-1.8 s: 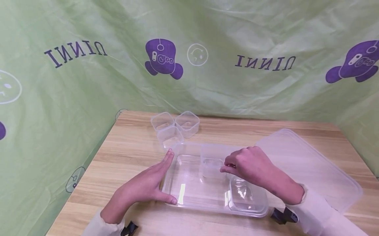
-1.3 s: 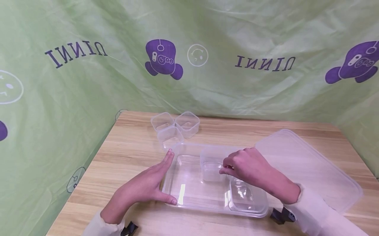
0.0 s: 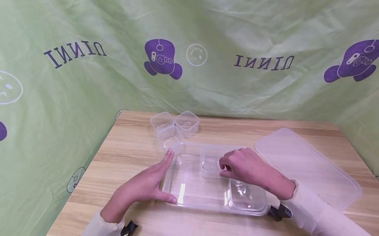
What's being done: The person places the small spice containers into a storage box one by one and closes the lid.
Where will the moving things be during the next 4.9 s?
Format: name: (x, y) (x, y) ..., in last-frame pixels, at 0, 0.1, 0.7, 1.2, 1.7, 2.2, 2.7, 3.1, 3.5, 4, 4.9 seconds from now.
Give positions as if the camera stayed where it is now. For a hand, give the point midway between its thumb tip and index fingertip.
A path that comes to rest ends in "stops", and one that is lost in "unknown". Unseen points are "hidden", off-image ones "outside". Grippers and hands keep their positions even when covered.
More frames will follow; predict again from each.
right hand: (224, 175) (224, 175) (222, 167) (217, 142) (207, 129) (199, 123) (198, 121) (197, 123) stops

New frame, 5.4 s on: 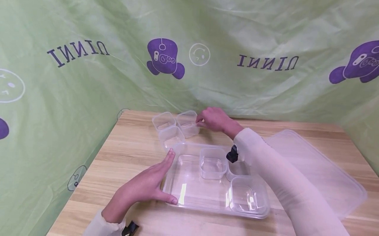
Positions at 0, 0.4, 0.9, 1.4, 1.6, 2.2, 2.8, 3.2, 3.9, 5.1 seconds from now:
small clear square plastic container: (188, 123) (191, 121) (193, 114) (200, 118) (202, 125) (209, 150) (210, 171) (210, 180) (213, 185) (214, 189)
right hand: (197, 125) (199, 122) (201, 117) (208, 123) (212, 130) (221, 159) (223, 187) (223, 193) (230, 203) (233, 208)

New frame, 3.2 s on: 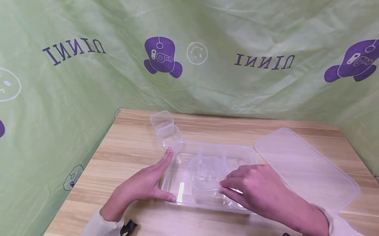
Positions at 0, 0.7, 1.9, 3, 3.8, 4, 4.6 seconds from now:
small clear square plastic container: (208, 178) (211, 183) (212, 187) stops
right hand: (221, 191) (228, 201) (231, 205) (230, 205) (224, 197) (227, 182) (246, 181)

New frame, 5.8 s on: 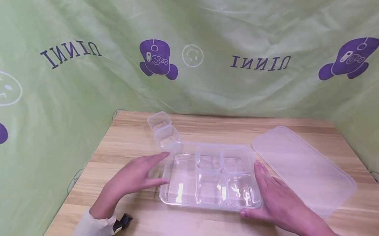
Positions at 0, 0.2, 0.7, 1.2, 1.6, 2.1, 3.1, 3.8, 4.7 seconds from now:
small clear square plastic container: (159, 121) (159, 121) (159, 121) (159, 121) (159, 121) (159, 123) (158, 123) (151, 116) (162, 127)
left hand: (168, 167) (160, 160) (146, 138) (145, 124) (146, 122) (147, 123) (147, 126) (140, 118) (152, 134)

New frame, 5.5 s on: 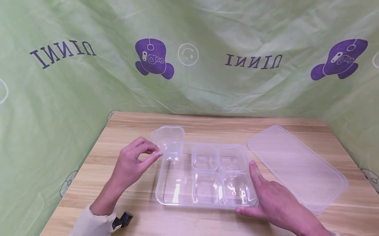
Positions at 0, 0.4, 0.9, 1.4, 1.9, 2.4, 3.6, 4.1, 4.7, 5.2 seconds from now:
small clear square plastic container: (172, 143) (175, 150) (178, 154) (180, 157) stops
left hand: (159, 156) (163, 163) (166, 166) (169, 167) (170, 168) (170, 169) (161, 152) (154, 137) (155, 140) (152, 143)

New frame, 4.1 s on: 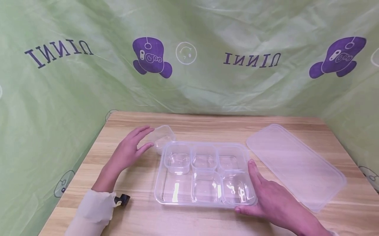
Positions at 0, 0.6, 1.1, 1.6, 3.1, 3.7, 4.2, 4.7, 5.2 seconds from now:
small clear square plastic container: (162, 137) (162, 137) (162, 137) (160, 138) (152, 136) (152, 139) (161, 152) (170, 169) (173, 180)
left hand: (152, 137) (154, 139) (151, 142) (150, 144) (142, 147) (144, 153) (152, 168) (158, 186) (162, 194)

